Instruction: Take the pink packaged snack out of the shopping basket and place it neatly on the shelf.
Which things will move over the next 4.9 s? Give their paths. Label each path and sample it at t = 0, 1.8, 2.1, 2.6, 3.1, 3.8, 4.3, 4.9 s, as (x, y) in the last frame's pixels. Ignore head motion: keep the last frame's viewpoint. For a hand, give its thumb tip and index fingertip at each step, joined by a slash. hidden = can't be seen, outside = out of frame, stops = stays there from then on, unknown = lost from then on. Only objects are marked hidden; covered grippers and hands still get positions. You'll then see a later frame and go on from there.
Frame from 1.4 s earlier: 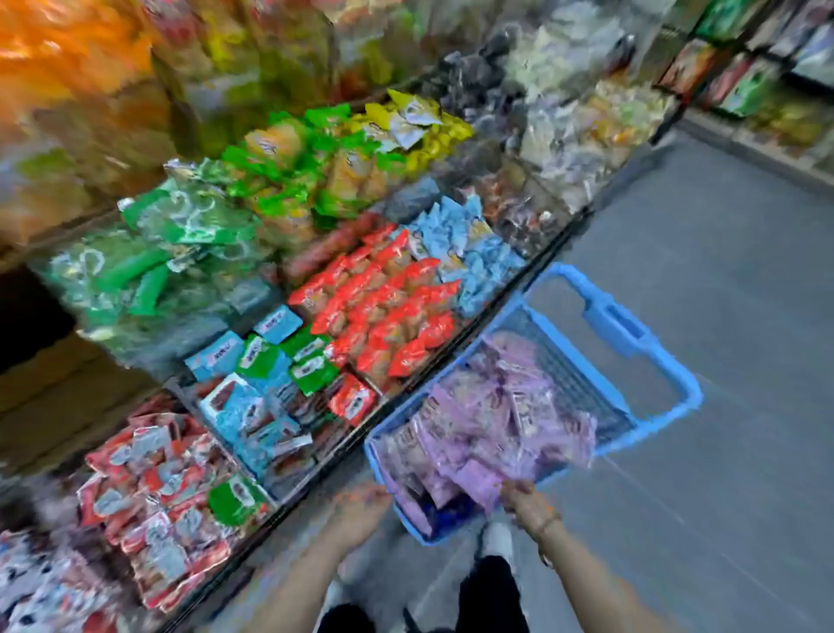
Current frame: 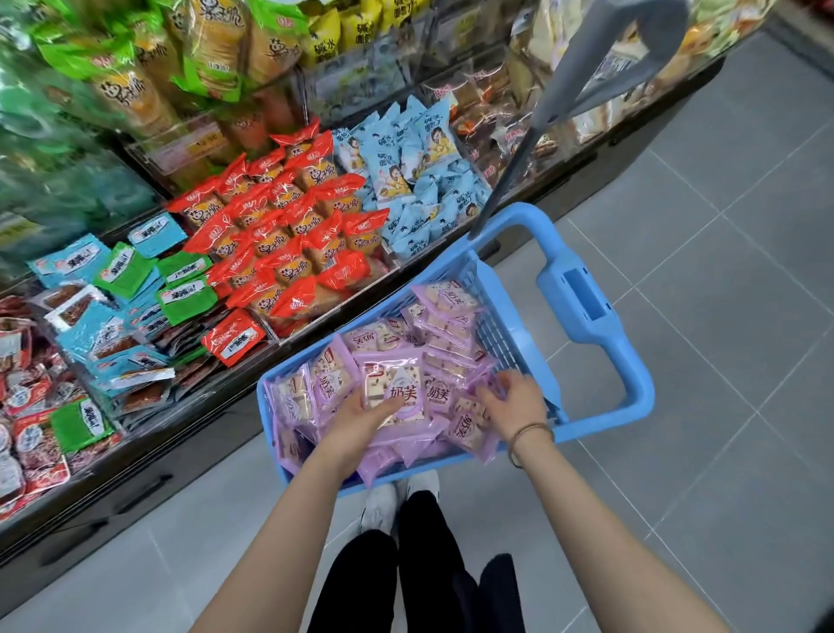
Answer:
pink snack packet: hidden hidden hidden hidden hidden hidden (448, 348) (442, 314)
pink snack packet: hidden (442, 321) (454, 331) (441, 390) (410, 402) (405, 370) (357, 387) (305, 413)
pink snack packet: (474, 426) (321, 397) (320, 386) (326, 397) (351, 399) (341, 401) hidden hidden
left hand: (403, 394)/(384, 378) (345, 411)/(332, 399) (343, 394)/(330, 388) (346, 404)/(330, 395) (368, 411)/(353, 399) (362, 400)/(341, 402) (372, 390)/(345, 391) (323, 417)/(321, 409)
right hand: (476, 387)/(493, 381) (442, 320)/(448, 328) (469, 349)/(473, 337) (453, 397)/(443, 373) (402, 369)/(408, 373) (416, 385)/(424, 379) (452, 332)/(445, 337) (440, 323)/(451, 326)

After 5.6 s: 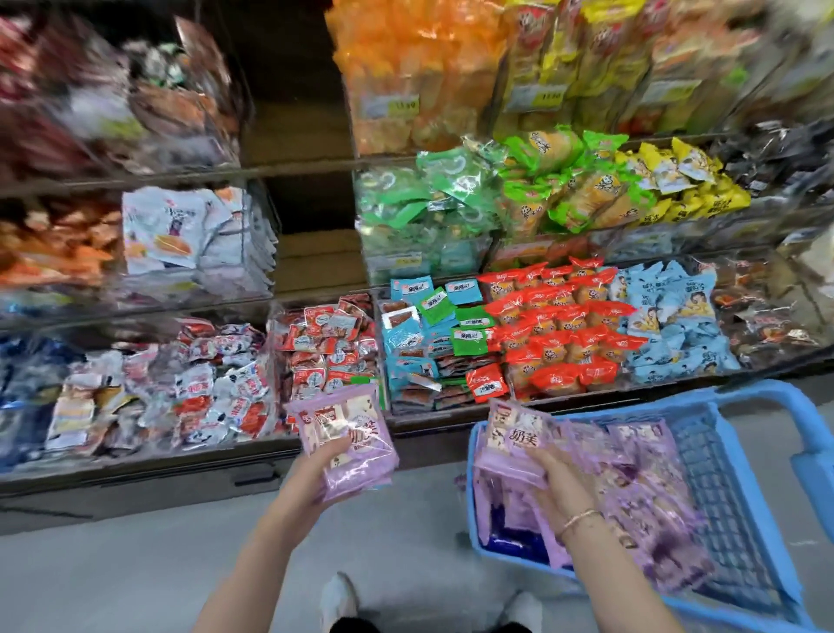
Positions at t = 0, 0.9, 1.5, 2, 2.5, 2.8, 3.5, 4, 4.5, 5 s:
pink snack packet: (513, 441) (288, 252) (272, 137) (266, 124) (264, 105) stops
pink snack packet: (344, 437) (155, 262) (174, 179) (190, 185) (200, 183) (213, 177) (320, 142) (315, 128) (319, 101) (313, 100)
left hand: (350, 443)/(359, 433) (164, 256)/(186, 260) (182, 178)/(186, 186) (191, 178)/(210, 192) (209, 179)/(220, 188) (219, 173)/(226, 181) (199, 160)/(220, 200) (208, 163)/(222, 198) (198, 174)/(216, 198) (203, 164)/(223, 187)
right hand: (522, 452)/(522, 448) (301, 257)/(303, 254) (281, 135)/(283, 135) (272, 148)/(272, 129) (268, 126)/(268, 104) (226, 169)/(240, 165) (319, 140)/(341, 147) (288, 154)/(308, 138) (296, 132)/(310, 109) (239, 148)/(257, 147)

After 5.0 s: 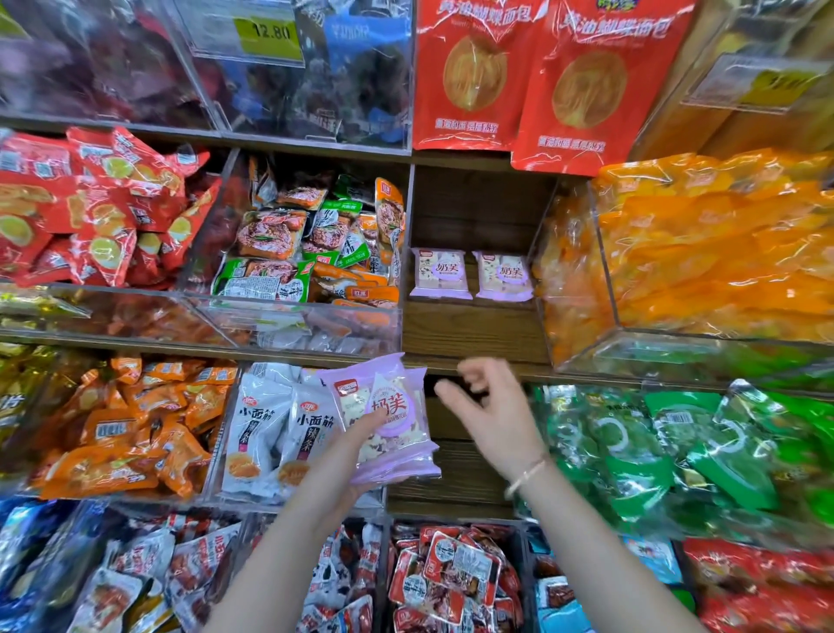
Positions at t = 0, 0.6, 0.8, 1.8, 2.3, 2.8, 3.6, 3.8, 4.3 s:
pink snack packet: (374, 410) (435, 414) (461, 359) (438, 328) (438, 328) (438, 328) (438, 328) (438, 328) hidden
pink snack packet: hidden (385, 447) (371, 432) (407, 423) (512, 356) (507, 332) (497, 313) stops
left hand: (388, 408)/(383, 398) (393, 427)/(389, 418) (359, 427)/(351, 415) (398, 418)/(387, 404) (351, 463)/(339, 417) (349, 453)/(339, 409) outside outside outside
right hand: (438, 384)/(452, 369) (464, 426)/(458, 436) (483, 367)/(479, 377) (423, 439)/(426, 415) (523, 370)/(522, 370) (522, 364)/(520, 366) outside outside outside

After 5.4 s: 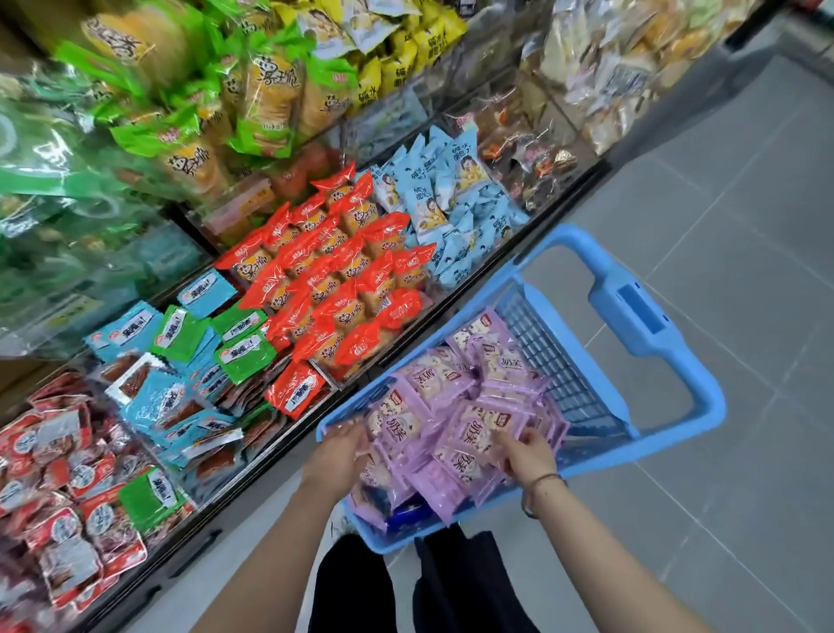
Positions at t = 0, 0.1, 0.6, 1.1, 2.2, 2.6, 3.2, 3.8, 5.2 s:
pink snack packet: hidden hidden hidden hidden hidden hidden hidden (549, 431) outside
pink snack packet: hidden hidden hidden hidden (487, 442) (454, 472) (421, 452) (408, 473) outside
pink snack packet: (483, 432) (491, 438) (475, 460) (414, 452) (328, 493) (373, 465) hidden hidden hidden
left hand: (367, 453)/(365, 437) (374, 463)/(371, 432) (379, 427)/(372, 419) (388, 397)/(407, 407) (311, 457)/(318, 463) (339, 417)/(349, 414) (435, 454)/(398, 411) (422, 464)/(383, 438) outside
right hand: (491, 431)/(511, 427) (500, 443)/(512, 441) (497, 442)/(490, 436) (412, 421)/(439, 412) (491, 460)/(500, 464) (470, 433)/(463, 427) (472, 423)/(474, 415) (546, 412)/(556, 427) outside

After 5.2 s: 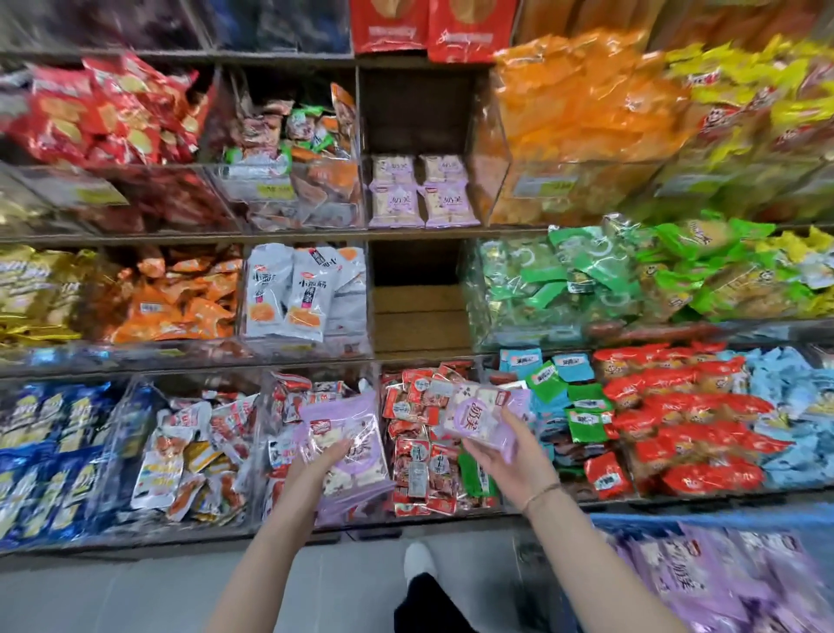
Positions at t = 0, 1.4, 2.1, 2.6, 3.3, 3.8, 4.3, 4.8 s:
pink snack packet: (482, 415) (432, 272) (393, 155) stops
pink snack packet: (344, 444) (371, 273) (323, 258) (326, 261) (378, 255) (431, 156) (444, 157) (443, 157)
pink snack packet: hidden hidden hidden hidden hidden (342, 283) (342, 282) (366, 255)
left hand: (350, 439)/(328, 426) (370, 249)/(372, 257) (312, 237)/(317, 243) (317, 237)/(331, 250) (339, 238)/(371, 259) (341, 285)/(342, 276) (344, 281)/(339, 273) (369, 249)/(349, 249)
right hand: (494, 410)/(483, 409) (416, 297)/(419, 288) (392, 159)/(401, 163) (407, 176)/(412, 161) (401, 260)/(399, 273) (441, 155)/(438, 169) (453, 164)/(456, 173) (401, 218)/(401, 214)

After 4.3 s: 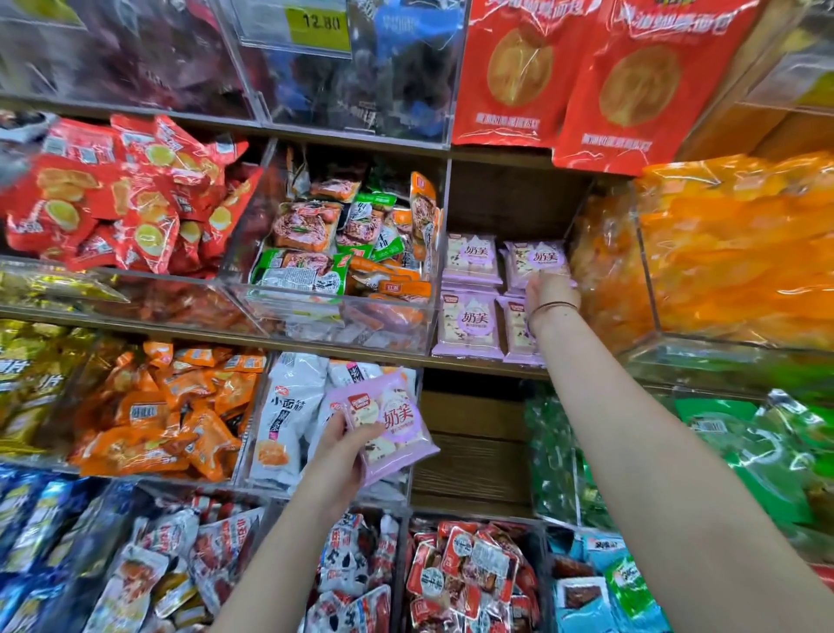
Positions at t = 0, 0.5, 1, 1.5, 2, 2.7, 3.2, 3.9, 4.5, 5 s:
pink snack packet: (383, 424) (425, 419) (453, 423) (467, 315) (469, 314) (469, 314) (469, 314) (469, 314) hidden hidden
pink snack packet: hidden hidden (398, 456) (376, 428) (404, 435) (543, 339) (544, 321) (545, 320) hidden hidden
left hand: (387, 430)/(382, 408) (433, 431)/(401, 395) (417, 420)/(404, 406) (362, 416)/(367, 406) (395, 419)/(386, 408) (413, 455)/(409, 447) (414, 455)/(410, 449) outside outside outside
right hand: (550, 281)/(548, 285) (485, 387)/(485, 377) (494, 448)/(487, 440) (496, 321)/(495, 329) (459, 438)/(455, 442) (550, 359)/(544, 361) (559, 357)/(553, 353) outside outside outside

